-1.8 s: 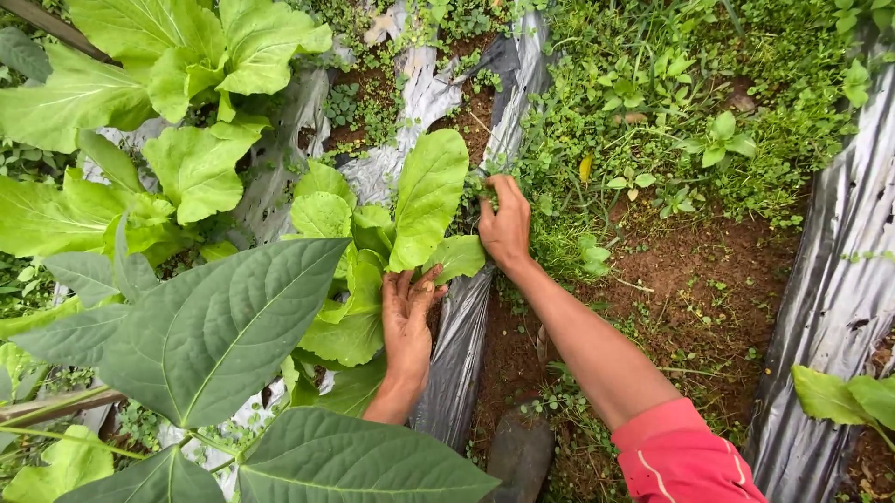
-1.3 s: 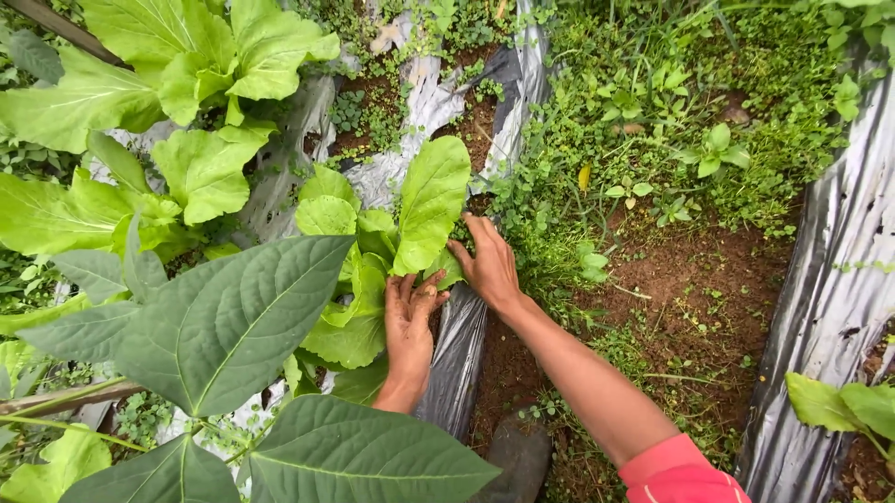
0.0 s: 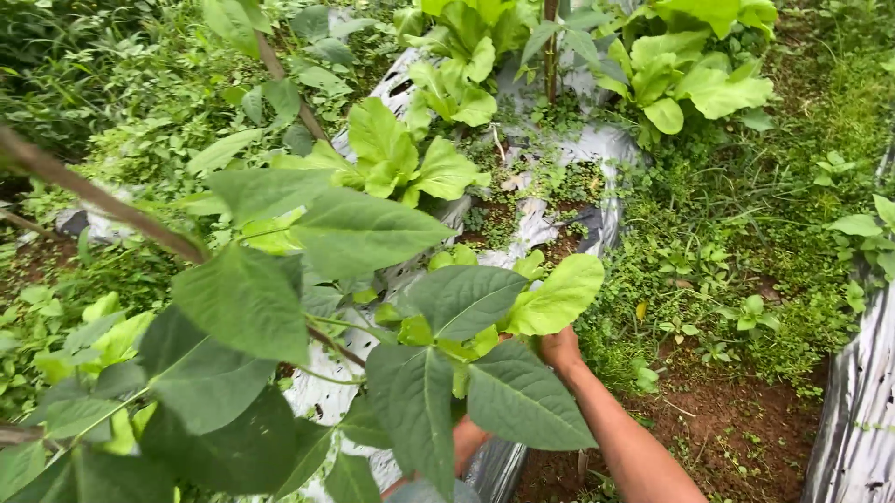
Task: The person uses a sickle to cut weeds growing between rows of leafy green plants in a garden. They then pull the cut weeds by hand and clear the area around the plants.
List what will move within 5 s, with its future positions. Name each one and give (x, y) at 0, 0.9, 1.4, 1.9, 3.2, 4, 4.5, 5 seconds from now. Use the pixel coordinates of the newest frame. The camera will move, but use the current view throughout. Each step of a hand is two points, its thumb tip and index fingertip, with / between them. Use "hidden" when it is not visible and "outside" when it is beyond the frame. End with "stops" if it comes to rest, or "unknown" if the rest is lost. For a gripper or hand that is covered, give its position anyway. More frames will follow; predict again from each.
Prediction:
left hand: (494, 363)/(486, 338) (535, 408)/(569, 379) outside/(720, 461) (624, 429)/(631, 420) (619, 468)/(615, 461) (598, 458)/(593, 447) (613, 483)/(615, 483) (589, 467)/(574, 443)
right hand: (529, 311)/(542, 293) (668, 373)/(692, 368) (671, 446)/(657, 430) (671, 479)/(659, 429) outside outside/(649, 489) outside/(672, 492) outside

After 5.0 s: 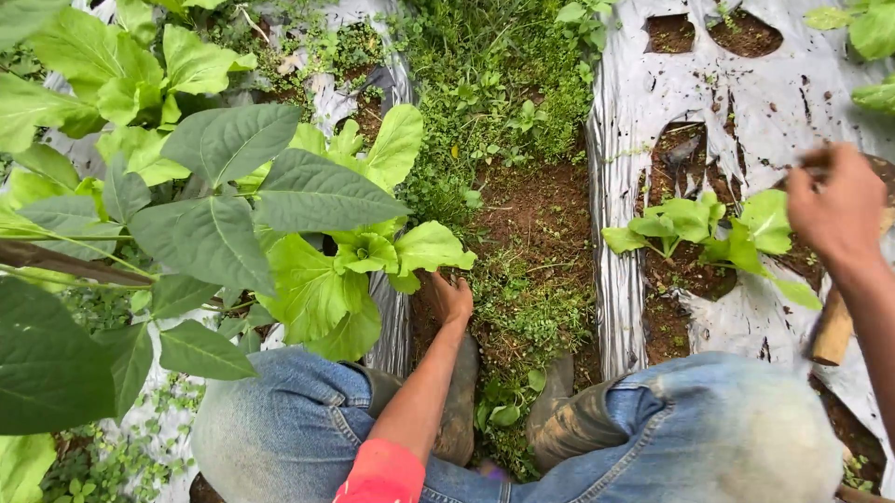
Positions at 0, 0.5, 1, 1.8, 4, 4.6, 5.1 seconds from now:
sickle with wooden handle: (839, 310) (703, 234) (605, 179) (505, 195) (490, 233) (516, 210) (497, 229)
bunch of green weeds: (442, 198) (442, 198) (442, 198) (460, 197) (498, 248) (458, 224) (469, 236)
left hand: (462, 280)/(446, 270) (451, 254)/(446, 243) (428, 262)/(426, 256) (454, 263)/(448, 238) (484, 287)/(480, 293) (438, 261)/(433, 239) (440, 257)/(448, 254)
right hand: (789, 178)/(796, 168) (818, 291)/(818, 309) (591, 237)/(598, 222) (502, 238)/(504, 229) (518, 278)/(515, 267) (513, 248)/(514, 239) (510, 262)/(507, 252)

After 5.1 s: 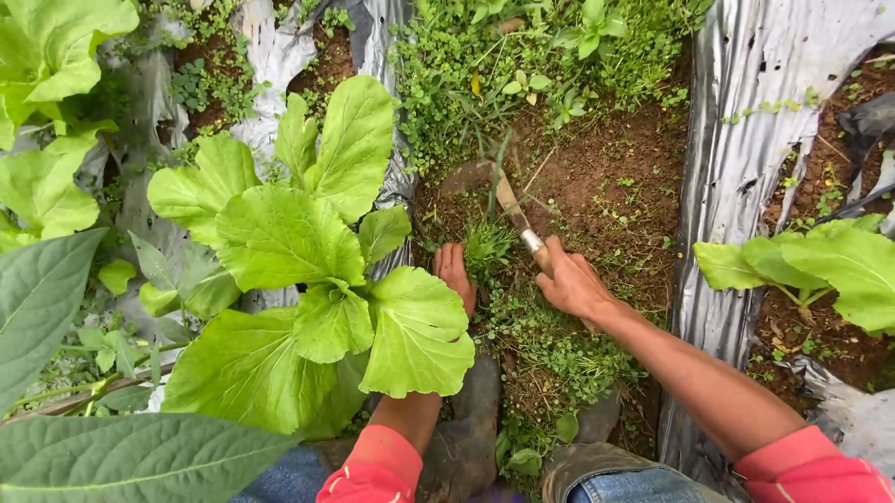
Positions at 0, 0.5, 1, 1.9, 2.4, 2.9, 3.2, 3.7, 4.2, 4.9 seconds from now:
sickle with wooden handle: (526, 232) (528, 220) (524, 247) (550, 171) (554, 144) (524, 153) (525, 142) (516, 158) (563, 166) (537, 184)
bunch of green weeds: (485, 246) (492, 244) (498, 270) (492, 243) (492, 243) (492, 243) (492, 243) (478, 213) (478, 111) (481, 173)
left hand: (455, 250)/(466, 246) (465, 296)/(465, 262) (488, 295)/(484, 275) (490, 292)/(471, 243) (490, 294)/(469, 242) (490, 293)/(470, 244) (488, 289)/(467, 244) (467, 247)/(455, 220) (470, 142)/(433, 87) (481, 212)/(458, 181)
right hand: (543, 281)/(541, 264) (531, 283)/(536, 259) (543, 299)/(545, 278) (552, 215)/(559, 200) (537, 206)/(545, 194) (528, 201)/(533, 192) (525, 185)/(529, 175) (519, 201)/(527, 192) (546, 207)/(554, 201) (543, 229)/(545, 218)

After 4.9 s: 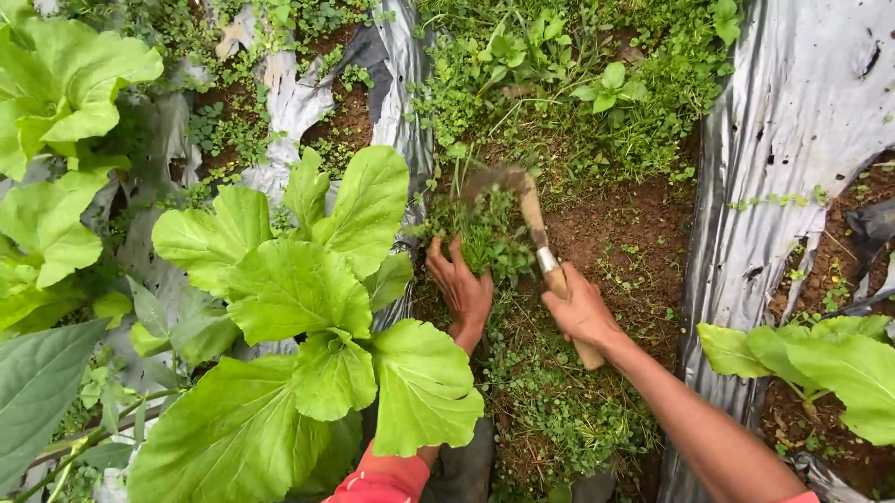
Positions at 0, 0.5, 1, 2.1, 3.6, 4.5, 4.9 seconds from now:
sickle with wooden handle: (543, 250) (539, 228) (553, 226) (588, 260) (559, 342) (577, 262) (587, 329)
bunch of green weeds: (487, 235) (484, 260) (488, 250) (504, 257) (508, 310) (515, 296) (550, 346)
left hand: (485, 269)/(464, 238) (469, 297)/(460, 263) (470, 280)/(463, 248) (478, 282)/(471, 252) (504, 336)/(483, 297) (503, 325)/(474, 297) (531, 374)/(517, 329)
right hand: (546, 296)/(549, 283) (530, 284)/(535, 271) (539, 284)/(547, 270) (578, 309)/(584, 295) (550, 401)/(567, 367) (556, 316)/(567, 299) (587, 383)/(598, 360)

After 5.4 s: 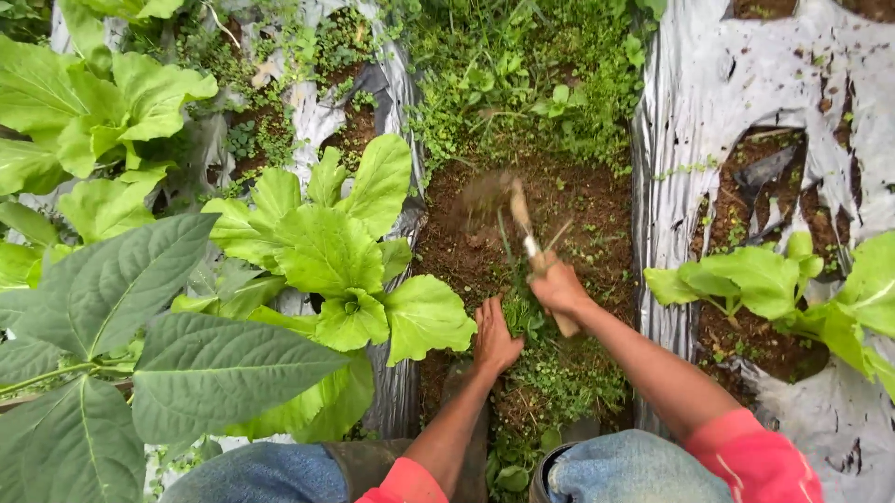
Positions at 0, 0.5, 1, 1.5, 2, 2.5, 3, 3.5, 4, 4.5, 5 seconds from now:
sickle with wooden handle: (529, 240) (527, 265) (575, 333) (699, 305) (634, 375) (599, 327) (618, 329) (622, 336) (631, 341) (640, 342) (642, 338)
left hand: (514, 343)/(502, 302) (513, 343)/(504, 304) (515, 341)/(501, 310) (559, 378)/(551, 329) (507, 337)/(500, 247) (544, 277)/(545, 257) (546, 255)/(535, 236) (547, 259)/(554, 237) (540, 248)/(540, 227) (538, 246)/(537, 224) (525, 237)/(521, 217)
right hand: (530, 282)/(538, 276) (535, 306)/(543, 298) (576, 372)/(582, 358) (680, 356)/(690, 331) (650, 405)/(629, 380) (600, 352)/(587, 351) (610, 355)/(600, 341) (610, 364)/(599, 344) (619, 365)/(608, 368) stops

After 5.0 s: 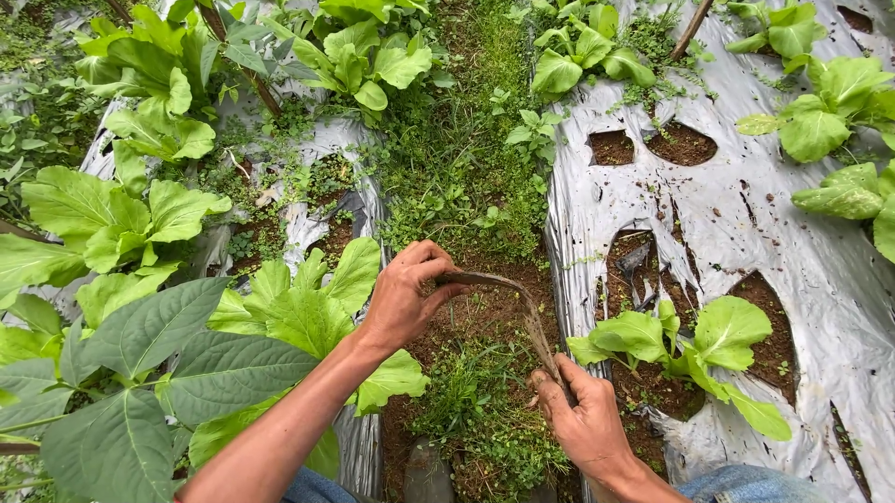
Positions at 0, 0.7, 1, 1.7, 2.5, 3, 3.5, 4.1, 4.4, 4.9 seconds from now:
sickle with wooden handle: (547, 358) (549, 358) (551, 359) (554, 363) (638, 335) (760, 283) (780, 312) (785, 278) stops
left hand: (463, 291)/(459, 277) (459, 290)/(455, 276) (457, 289)/(453, 276) (455, 290)/(449, 278) (462, 320)/(454, 321) (592, 272)/(599, 249) (592, 243)/(596, 241) (629, 299)/(621, 287) (631, 281)/(624, 288) (626, 289)/(620, 287)
right hand: (538, 380)/(530, 385) (541, 379)/(536, 390) (542, 380)/(535, 389) (542, 382)/(535, 388) (618, 335)/(609, 347) (761, 272)/(726, 275) (778, 300)/(761, 302) (805, 235)/(811, 223) (809, 245)/(821, 237) (833, 251)/(844, 242)

